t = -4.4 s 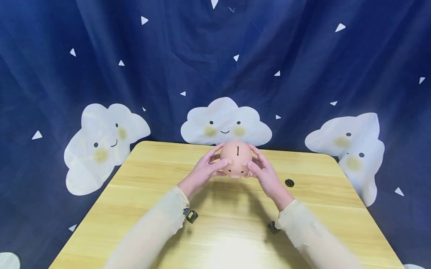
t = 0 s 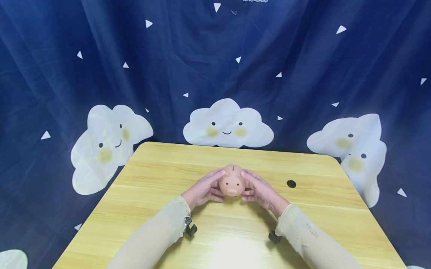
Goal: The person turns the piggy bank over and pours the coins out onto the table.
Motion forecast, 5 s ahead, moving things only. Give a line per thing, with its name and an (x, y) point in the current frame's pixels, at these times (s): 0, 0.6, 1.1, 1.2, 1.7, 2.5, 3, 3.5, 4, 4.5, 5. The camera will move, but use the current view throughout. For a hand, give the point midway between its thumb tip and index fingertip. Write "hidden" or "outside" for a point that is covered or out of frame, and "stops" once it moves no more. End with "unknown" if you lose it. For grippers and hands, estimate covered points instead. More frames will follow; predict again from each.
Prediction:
pink piggy bank: (232, 181) (234, 178) (234, 181) (234, 181) (236, 170) (234, 180) (233, 181) (233, 182) (233, 176) (235, 165) (235, 180)
left hand: (223, 173) (224, 170) (224, 172) (224, 172) (228, 164) (223, 172) (223, 173) (223, 174) (224, 168) (224, 161) (225, 172)
right hand: (240, 172) (243, 169) (242, 173) (242, 173) (247, 166) (243, 174) (242, 175) (242, 175) (243, 169) (246, 162) (243, 173)

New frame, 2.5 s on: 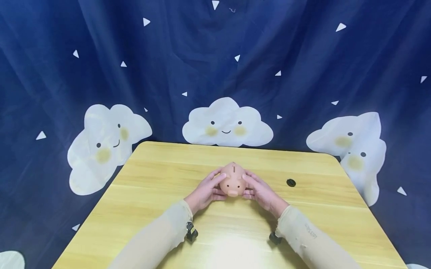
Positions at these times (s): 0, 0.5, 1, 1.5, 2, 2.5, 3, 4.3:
pink piggy bank: (233, 180) (232, 181) (232, 181) (233, 176) (235, 165) (234, 180) stops
left hand: (223, 172) (223, 173) (222, 174) (223, 168) (223, 161) (224, 172) stops
right hand: (243, 174) (242, 175) (242, 175) (243, 169) (245, 161) (243, 173) stops

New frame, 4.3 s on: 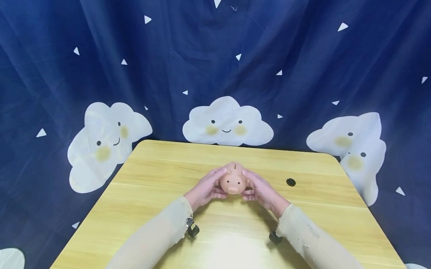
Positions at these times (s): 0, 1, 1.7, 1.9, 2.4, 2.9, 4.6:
pink piggy bank: (234, 179) (237, 163) (233, 179) (233, 179) (235, 166) (234, 177) (233, 180)
left hand: (225, 171) (226, 159) (224, 172) (224, 172) (224, 158) (223, 170) (223, 171)
right hand: (241, 172) (246, 161) (241, 171) (240, 171) (243, 158) (242, 171) (242, 170)

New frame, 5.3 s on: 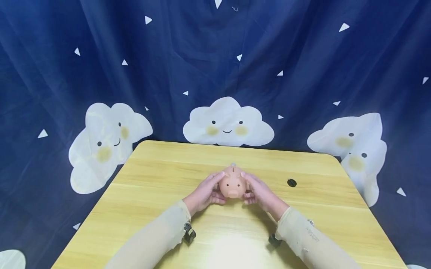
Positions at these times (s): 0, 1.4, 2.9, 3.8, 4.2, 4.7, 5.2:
pink piggy bank: (233, 183) (237, 182) (240, 163) (236, 182) (236, 179) (236, 181) (236, 174)
left hand: (223, 175) (227, 172) (228, 161) (227, 171) (226, 170) (226, 175) (226, 168)
right hand: (240, 175) (244, 174) (248, 162) (243, 172) (244, 171) (242, 176) (246, 168)

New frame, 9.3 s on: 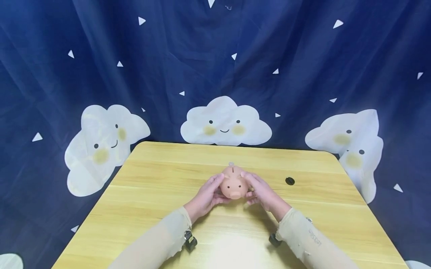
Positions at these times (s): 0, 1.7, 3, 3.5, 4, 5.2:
pink piggy bank: (234, 183) (232, 185) (237, 166) (234, 178) (234, 185) (236, 183)
right hand: (241, 175) (239, 176) (246, 163) (243, 170) (242, 176) (243, 176)

